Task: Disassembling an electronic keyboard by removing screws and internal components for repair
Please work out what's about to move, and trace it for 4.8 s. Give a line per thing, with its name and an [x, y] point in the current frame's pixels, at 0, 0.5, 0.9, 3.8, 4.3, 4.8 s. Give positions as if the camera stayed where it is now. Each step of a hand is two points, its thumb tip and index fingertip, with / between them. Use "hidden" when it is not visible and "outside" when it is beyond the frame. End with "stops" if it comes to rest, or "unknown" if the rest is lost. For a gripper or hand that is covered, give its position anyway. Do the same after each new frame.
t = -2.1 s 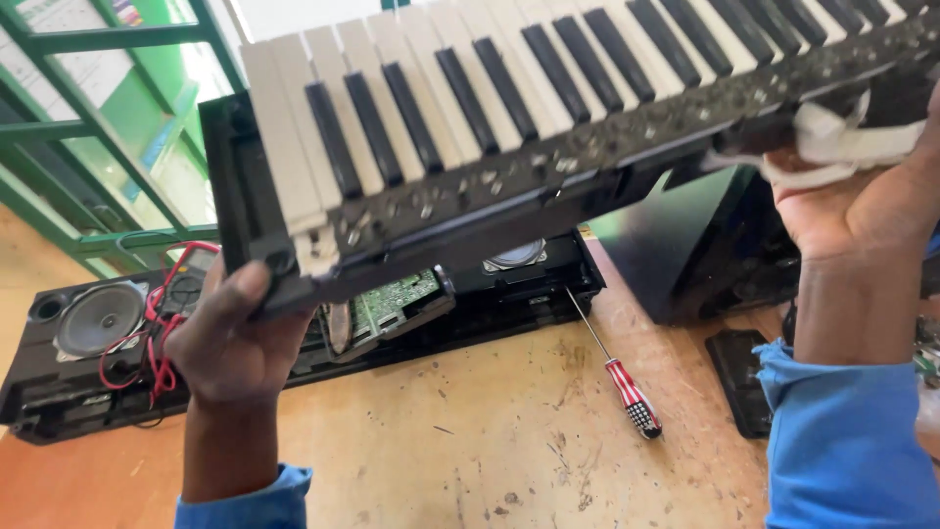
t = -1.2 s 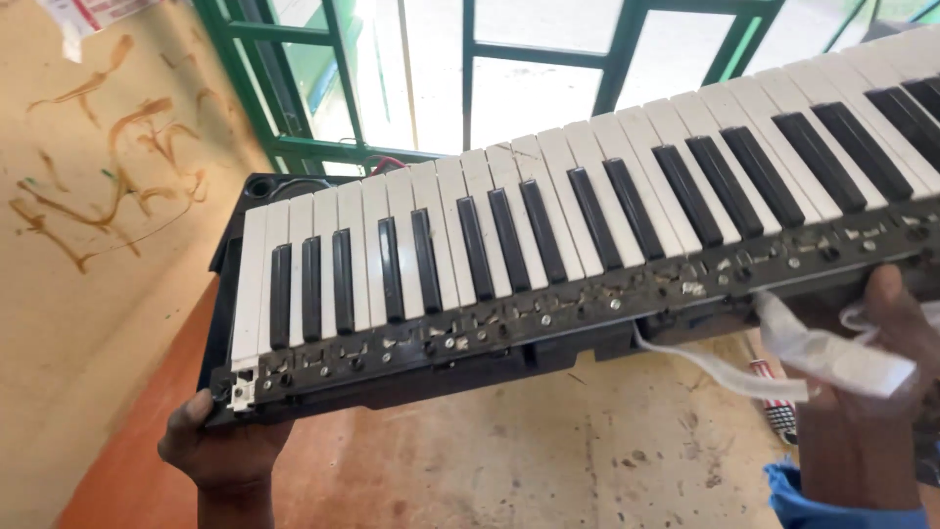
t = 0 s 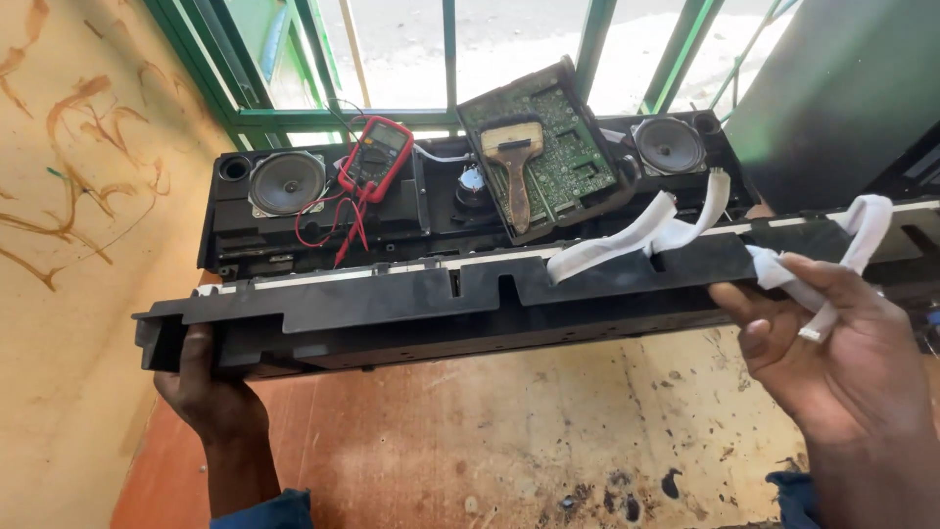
black and white piano keybed: [646, 279] [667, 307] [637, 329] [795, 169] [531, 252] [560, 385]
left hand: [194, 330]/[191, 301] [77, 456]/[136, 412] [103, 394]/[100, 393] [810, 423]/[662, 159] unknown
right hand: [785, 263]/[792, 256] [780, 370]/[753, 343] [730, 425]/[684, 438] unknown

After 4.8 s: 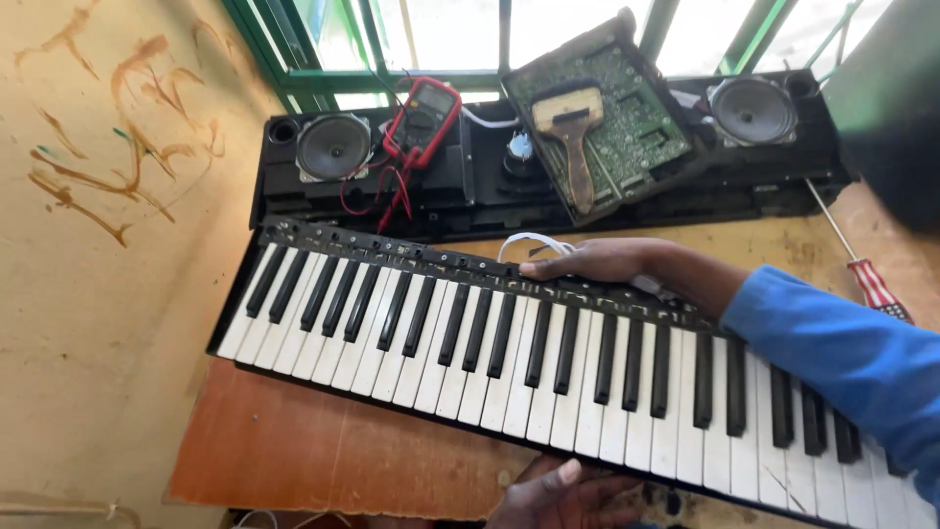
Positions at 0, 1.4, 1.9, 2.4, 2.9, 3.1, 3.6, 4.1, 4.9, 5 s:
black and white piano keybed: [609, 367] [574, 368] stops
stars-and-stripes screwdriver: [864, 273] [864, 273] [880, 264] outside outside outside outside outside outside outside
left hand: [576, 466]/[623, 449] [707, 410]/[694, 365] [801, 352]/[795, 307] [814, 324]/[789, 313] [810, 326]/[794, 314] [807, 321]/[798, 311] [793, 302]/[834, 298] [817, 306]/[829, 303] [850, 316]/[857, 308] [880, 316]/[892, 311]
right hand: [526, 269]/[526, 295] [913, 242]/outside [872, 296]/[876, 271] outside outside outside outside outside outside outside

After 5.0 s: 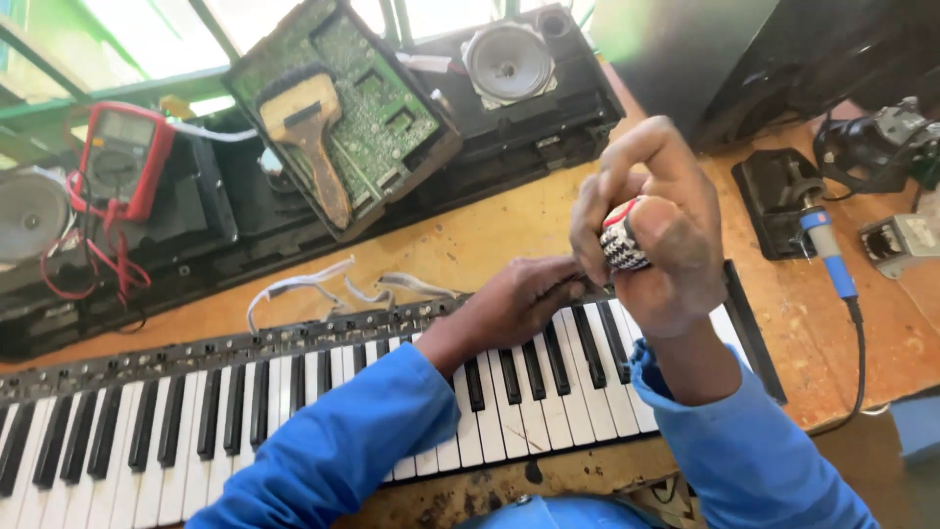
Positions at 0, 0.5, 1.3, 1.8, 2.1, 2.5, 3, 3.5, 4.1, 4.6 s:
stars-and-stripes screwdriver: [620, 247] [600, 224] [596, 231] [602, 221] [594, 214] [604, 212] [521, 193] [486, 190] [462, 196] [470, 200]
small silver screw: hidden hidden hidden hidden hidden hidden [561, 275] [557, 258] [572, 251] [641, 229]
left hand: [584, 289]/[600, 278] [576, 275]/[584, 273] [580, 275]/[579, 267] [579, 277]/[588, 259] [584, 272]/[581, 259] [583, 268]/[580, 257] [566, 251]/[561, 248] [551, 231]/[548, 221] [544, 223]/[536, 219] [547, 225]/[544, 222]
right hand: [634, 209]/[608, 191] [638, 162]/[631, 136] [659, 132]/[570, 194] [655, 114]/[563, 175] [631, 139]/[599, 128] [642, 154]/[597, 129] [572, 222]/[572, 171] [553, 268]/[550, 262] [577, 246]/[572, 246] [642, 225]/[649, 216]

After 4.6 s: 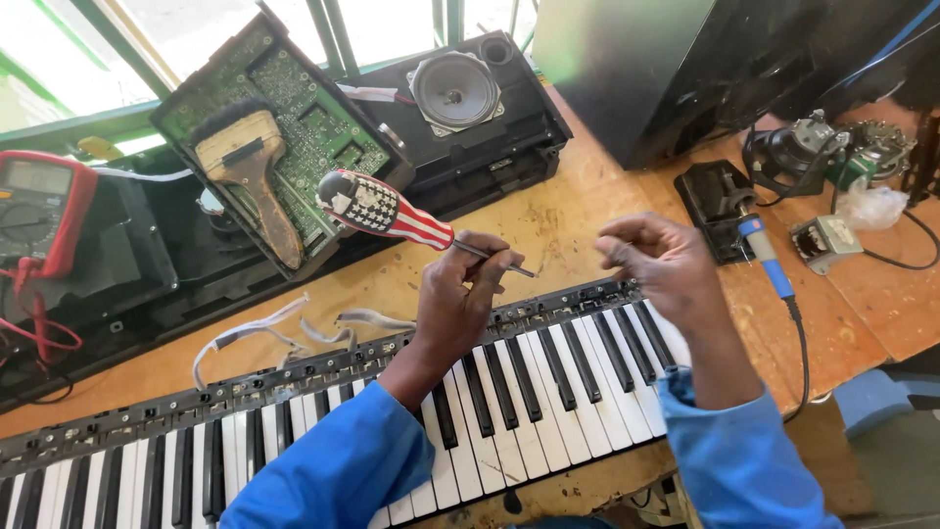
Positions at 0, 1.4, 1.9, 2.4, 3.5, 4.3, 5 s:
stars-and-stripes screwdriver: [429, 231] [440, 238] [445, 234] [449, 223] [484, 239] [460, 249] [485, 264]
small silver screw: [599, 247] hidden hidden [474, 86] [439, 124] stops
left hand: [508, 252]/[506, 248] [505, 257]/[507, 254] [507, 253]/[508, 248] [507, 250]/[508, 244] [513, 288]/[507, 288] [489, 296]/[465, 310] [492, 306]/[497, 305]
right hand: [600, 243]/[605, 234] [600, 201]/[600, 192] [507, 149]/[512, 139] [472, 69]/[472, 91] [486, 202]/[453, 151] [460, 213]/[434, 156] [490, 171]/[477, 178]

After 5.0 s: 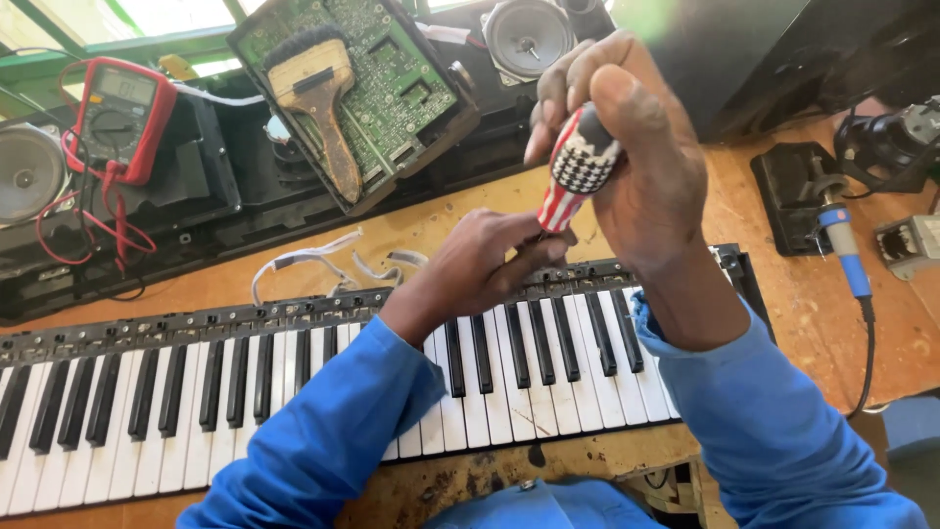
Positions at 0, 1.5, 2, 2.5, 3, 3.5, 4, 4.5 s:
stars-and-stripes screwdriver: [562, 203] [562, 205] [564, 182] [557, 183] [510, 181] [456, 159] [436, 159] [471, 163]
small silver screw: hidden hidden hidden hidden [528, 267] [522, 242] [531, 47] [530, 41]
left hand: [558, 251]/[559, 255] [548, 251]/[565, 245] [554, 253]/[548, 243] [558, 257]/[545, 238] [542, 236]/[530, 228] [520, 208]/[506, 205] [499, 193]/[491, 194] [523, 213]/[520, 213]
right hand: [603, 85]/[577, 101] [624, 98]/[550, 122] [544, 174]/[552, 125] [535, 203]/[535, 156] [536, 258]/[526, 222] [528, 266]/[520, 262] [530, 51]/[531, 48] [559, 81]/[563, 93]

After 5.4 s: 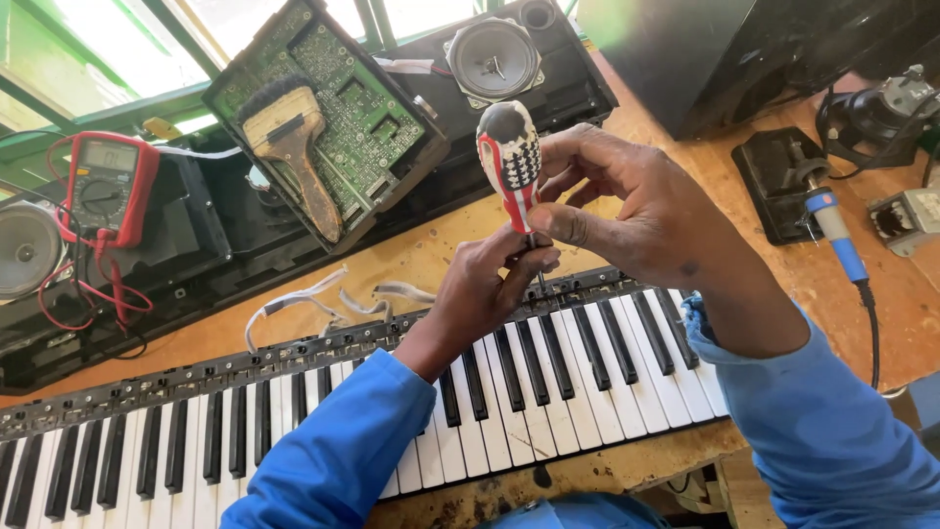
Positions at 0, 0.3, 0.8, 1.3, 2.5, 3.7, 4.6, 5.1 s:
stars-and-stripes screwdriver: [520, 203] [570, 230] [556, 224] [582, 216] [514, 201] [463, 197] [603, 213] [605, 212]
small silver screw: hidden hidden hidden hidden [545, 283] [493, 74] [505, 62] [505, 62]
left hand: [552, 257]/[543, 255] [575, 274]/[572, 248] [567, 272]/[562, 260] [577, 278]/[553, 262] [559, 264]/[546, 258] [531, 236]/[529, 239] [620, 259]/[610, 249] [618, 262]/[608, 253]
right hand: [535, 219]/[525, 177] [582, 184]/[545, 127] [558, 157]/[547, 143] [628, 160]/[548, 120] [593, 212]/[570, 182] [492, 72]/[499, 83] [641, 157]/[558, 171] [638, 163]/[566, 167]

